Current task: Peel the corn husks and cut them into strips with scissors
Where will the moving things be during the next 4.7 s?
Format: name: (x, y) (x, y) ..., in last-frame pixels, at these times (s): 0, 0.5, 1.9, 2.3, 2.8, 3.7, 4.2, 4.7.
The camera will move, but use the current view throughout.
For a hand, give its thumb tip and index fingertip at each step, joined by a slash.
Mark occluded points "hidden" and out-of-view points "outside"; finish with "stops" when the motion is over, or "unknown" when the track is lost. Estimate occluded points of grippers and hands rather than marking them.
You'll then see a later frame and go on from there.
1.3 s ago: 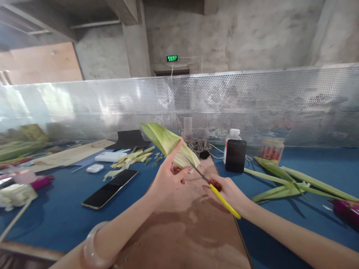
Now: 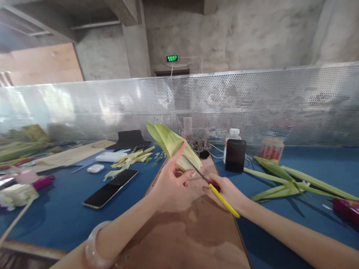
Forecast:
scissors with yellow and red handles: (214, 188) (214, 189) (246, 185) stops
pale green corn husks: (172, 145) (173, 145) (200, 170) (201, 171) (202, 170) (202, 171) stops
left hand: (193, 170)/(183, 145) (194, 171)/(185, 145) (204, 200)/(206, 168) (204, 193)/(208, 170) (203, 188)/(202, 163) (202, 190)/(201, 163) (202, 192)/(201, 165) (202, 186)/(189, 158)
right hand: (204, 187)/(210, 191) (206, 188)/(210, 191) (206, 184)/(203, 190) (205, 190)/(205, 196) (203, 188)/(205, 193) (205, 189)/(209, 197) (206, 193)/(209, 200) (205, 189)/(204, 195)

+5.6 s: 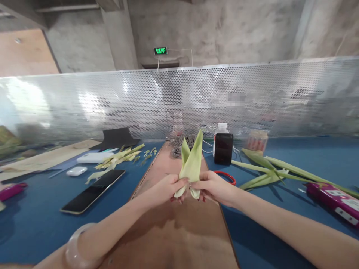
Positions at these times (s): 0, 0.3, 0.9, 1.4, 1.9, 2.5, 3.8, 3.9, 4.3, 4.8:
pale green corn husks: (191, 166) (190, 169) (189, 173) (190, 174) (190, 178) (188, 184) (187, 198) (187, 199) (188, 203) (188, 206)
left hand: (190, 178)/(186, 193) (189, 180)/(190, 192) (188, 177)/(191, 186) (188, 178)/(187, 193) (188, 179)/(191, 189) (189, 177)/(190, 185) (189, 176)/(192, 183) (189, 176)/(190, 185) (189, 177)/(187, 191) (188, 178)/(188, 190)

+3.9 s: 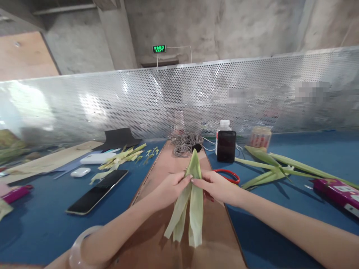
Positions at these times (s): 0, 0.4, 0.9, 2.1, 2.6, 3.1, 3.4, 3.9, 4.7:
pale green corn husks: (191, 199) (193, 202) (193, 205) (189, 212) (190, 212) (173, 209) (183, 211) (189, 221) (191, 220)
left hand: (193, 175)/(194, 184) (193, 176)/(191, 190) (192, 178)/(193, 190) (191, 176)/(191, 187) (194, 179)/(195, 190) (186, 170)/(181, 181) (189, 172)/(188, 181) (196, 179)/(201, 191) (201, 190)/(207, 185)
right hand: (192, 181)/(195, 189) (193, 183)/(195, 191) (195, 181)/(199, 189) (195, 182)/(198, 190) (195, 178)/(196, 186) (202, 166)/(206, 176) (199, 165)/(200, 172) (194, 170)/(197, 176) (198, 169)/(200, 165)

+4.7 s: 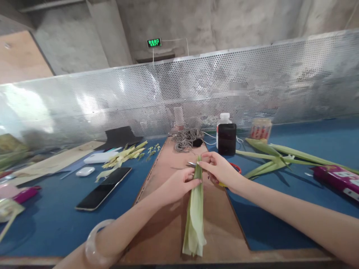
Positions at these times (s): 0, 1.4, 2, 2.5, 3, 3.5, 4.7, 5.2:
pale green corn husks: (195, 209) (185, 181) (186, 182) (186, 188) (185, 187) (181, 189) (194, 182) (190, 187)
left hand: (203, 182)/(209, 177) (194, 167)/(197, 172) (200, 172)/(199, 172) (195, 168)/(200, 171) (195, 165)/(198, 171) (190, 166)/(197, 172) (197, 165)/(202, 160) (200, 168)/(203, 176)
right hand: (199, 162)/(201, 159) (206, 156)/(209, 162) (199, 164)/(208, 176) (199, 166)/(208, 176) (199, 167)/(206, 175) (200, 166)/(202, 173) (199, 159)/(197, 162) (200, 163)/(195, 161)

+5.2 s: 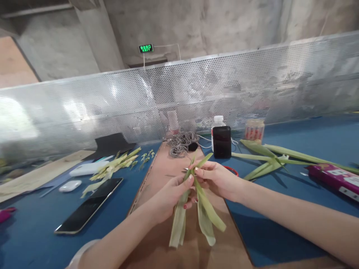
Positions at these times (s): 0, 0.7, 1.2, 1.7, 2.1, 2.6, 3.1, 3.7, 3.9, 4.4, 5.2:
scissors with yellow and red handles: (224, 175) (224, 175) (215, 178) (213, 174) (206, 168) (202, 179) stops
pale green corn husks: (185, 199) (183, 195) (175, 183) (175, 179) (174, 182) (176, 182) (178, 183) stops
single corn husk strip: (205, 220) (202, 227) stops
left hand: (195, 177)/(199, 185) (193, 175)/(189, 183) (180, 166)/(180, 164) (177, 163)/(176, 165) (175, 163)/(175, 168) (174, 163)/(174, 160) (176, 164)/(177, 161) (177, 165)/(178, 163) (177, 164)/(178, 163) (176, 165)/(177, 165) (176, 165)/(173, 152)
right hand: (195, 172)/(190, 169) (197, 163)/(195, 167) (231, 182)/(226, 178) (220, 175)/(217, 172) (200, 162)/(202, 169) (193, 174)/(200, 181) (190, 176)/(198, 181) stops

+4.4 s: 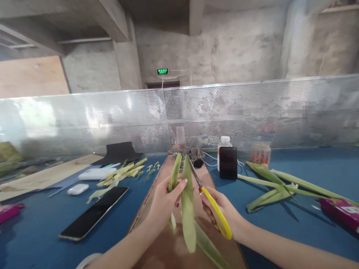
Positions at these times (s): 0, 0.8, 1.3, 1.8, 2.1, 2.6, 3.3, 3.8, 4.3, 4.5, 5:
scissors with yellow and red handles: (208, 196) (208, 196) (209, 197) (208, 197) (208, 196) (204, 201) (203, 203) stops
left hand: (187, 181)/(186, 181) (187, 181)/(183, 168) (187, 181)/(183, 168) (188, 181)/(183, 168) (187, 181)/(183, 167) (184, 174)/(180, 178) (182, 174)/(179, 181) (181, 174)/(177, 181) stops
right hand: (197, 194)/(203, 202) (198, 192)/(203, 201) (198, 193)/(201, 201) (197, 194)/(200, 202) (197, 193)/(199, 202) (194, 200)/(195, 206) (192, 199)/(191, 205) (192, 200)/(192, 206) (192, 201)/(194, 209) (192, 200)/(192, 208) (193, 201)/(189, 208)

